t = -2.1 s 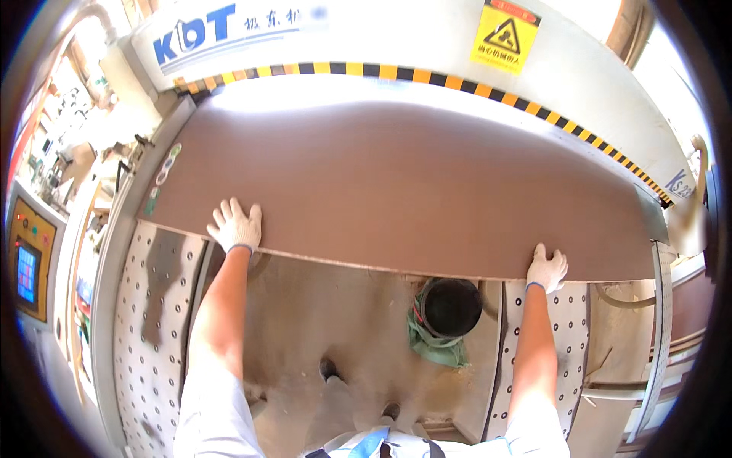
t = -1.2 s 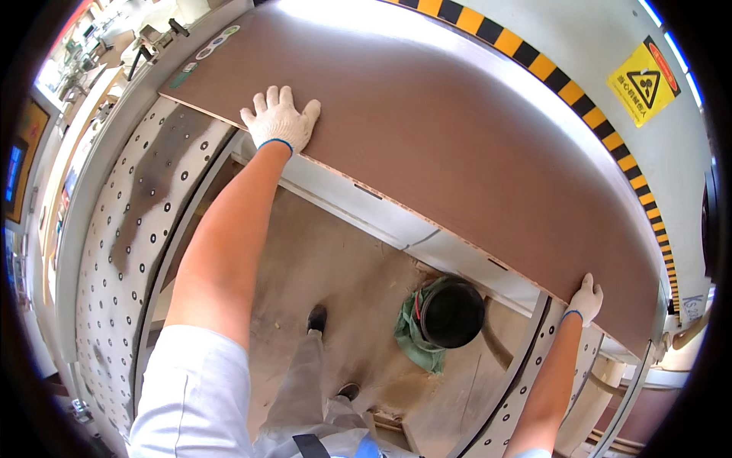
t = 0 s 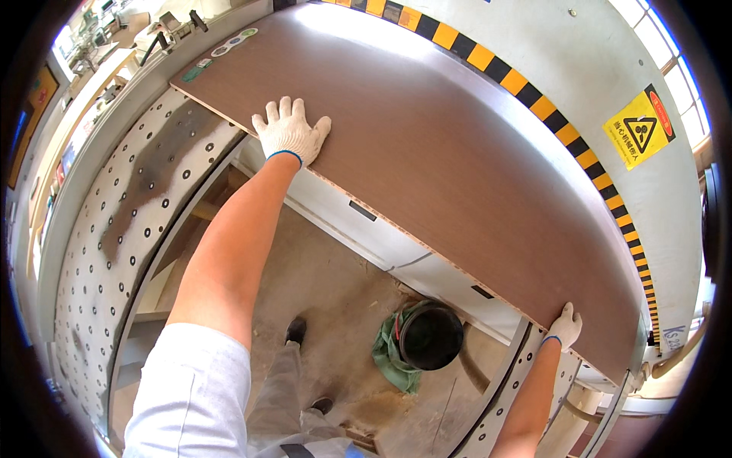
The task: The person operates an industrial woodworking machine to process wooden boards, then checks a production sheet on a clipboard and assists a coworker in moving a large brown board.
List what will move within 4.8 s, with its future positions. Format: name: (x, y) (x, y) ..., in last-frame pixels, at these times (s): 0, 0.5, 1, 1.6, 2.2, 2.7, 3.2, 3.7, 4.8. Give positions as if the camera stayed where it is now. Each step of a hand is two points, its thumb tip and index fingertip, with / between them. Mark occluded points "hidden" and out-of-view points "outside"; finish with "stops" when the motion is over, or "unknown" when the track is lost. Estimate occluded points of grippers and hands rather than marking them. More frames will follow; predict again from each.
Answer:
large brown board: (452, 166) (452, 168) (460, 153) (470, 138) (457, 125) (426, 96) (407, 85) (420, 105) (405, 109)
left hand: (323, 121)/(295, 101) (323, 121)/(296, 101) (334, 108)/(306, 91) (345, 93)/(319, 80) (350, 92)/(329, 83) (360, 107)/(349, 95) (88, 72)/(74, 59) (67, 97)/(54, 85) (150, 327)/(126, 293)
right hand: (571, 305)/(577, 314) (571, 306)/(577, 315) (575, 293)/(582, 303) (577, 275)/(585, 285) (552, 249)/(563, 256) (502, 195)/(513, 209) (503, 191)/(517, 208) (498, 186)/(512, 202) (497, 182)/(512, 197)

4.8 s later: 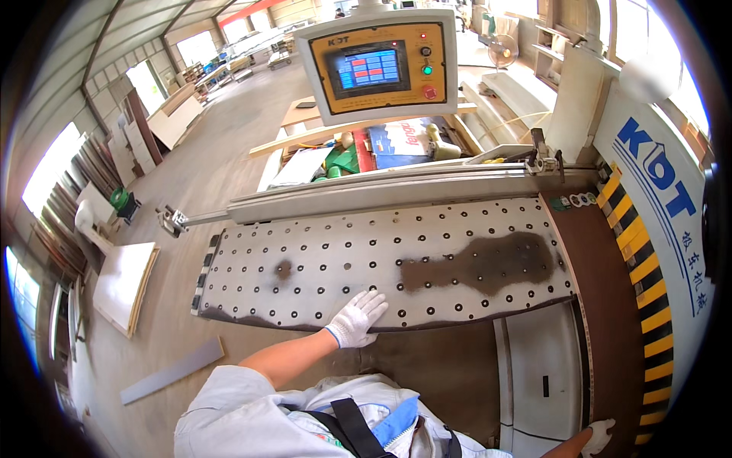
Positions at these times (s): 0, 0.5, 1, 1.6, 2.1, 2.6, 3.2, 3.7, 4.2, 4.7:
large brown board: (612, 332) (611, 327) (615, 363) (618, 376) (614, 380) (614, 377) (614, 378) (616, 375) (614, 374) (609, 323)
left hand: (369, 337)/(380, 306) (373, 333)/(379, 299) (371, 330)/(374, 297) (362, 327)/(370, 295) (361, 326)/(370, 294) (361, 326)/(370, 294) (361, 326)/(370, 294) (362, 327)/(372, 295) (369, 329)/(375, 296) (378, 330)/(380, 295)

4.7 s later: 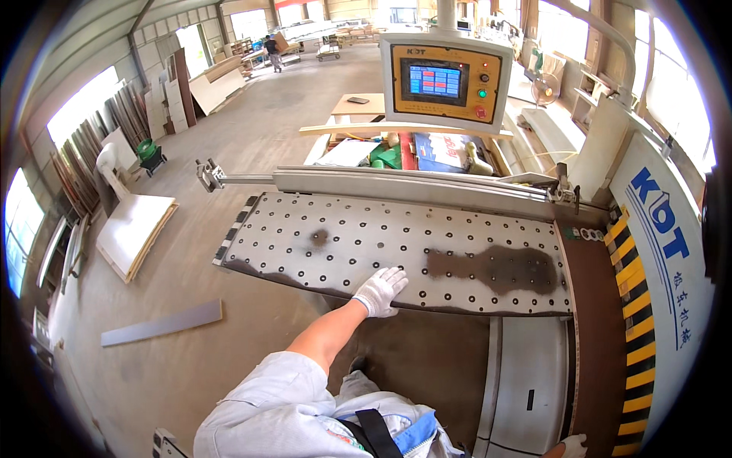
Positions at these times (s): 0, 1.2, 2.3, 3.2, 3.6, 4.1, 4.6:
large brown board: (599, 355) (599, 354) (605, 388) (591, 406) stops
left hand: (396, 310)/(406, 278) (396, 312)/(406, 280) (437, 316)/(451, 291) (475, 325)/(491, 301) (497, 326)/(512, 302) stops
right hand: (584, 441)/(583, 451) (586, 437)/(582, 448) (575, 445)/(580, 444) outside stops

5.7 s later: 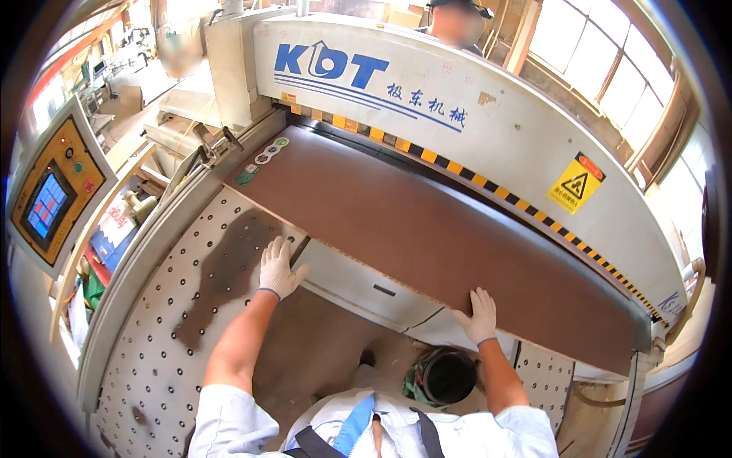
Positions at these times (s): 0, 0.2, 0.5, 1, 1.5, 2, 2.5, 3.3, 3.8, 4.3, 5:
large brown board: (432, 235) (432, 227) (422, 225) (429, 213) (434, 202) (429, 199) (430, 204) (431, 208) (428, 204) stops
left hand: (306, 268)/(288, 241) (325, 236)/(307, 214) (343, 215)/(323, 195) (359, 188)/(338, 176) (360, 183)/(339, 170) (361, 184)/(341, 170) (355, 187)/(336, 171) unknown
right hand: (462, 310)/(477, 293) (505, 304)/(512, 305) (515, 293)/(525, 299) (518, 263)/(526, 269) (518, 253)/(523, 258) stops

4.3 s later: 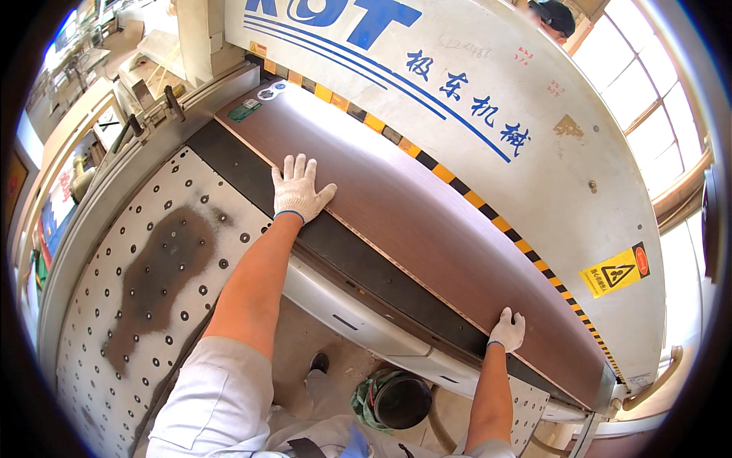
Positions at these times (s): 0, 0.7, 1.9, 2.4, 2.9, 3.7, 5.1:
large brown board: (422, 223) (419, 223) (430, 209) (459, 245) (396, 222) (332, 242) (332, 242)
left hand: (331, 188)/(309, 160) (331, 188)/(309, 160) (339, 182)/(317, 154) (210, 238)/(193, 205) unknown
right hand: (508, 311)/(518, 315) (509, 311)/(518, 315) (515, 290)/(523, 294) (455, 275)/(483, 294) (445, 262)/(470, 288) (442, 254)/(475, 280) unknown

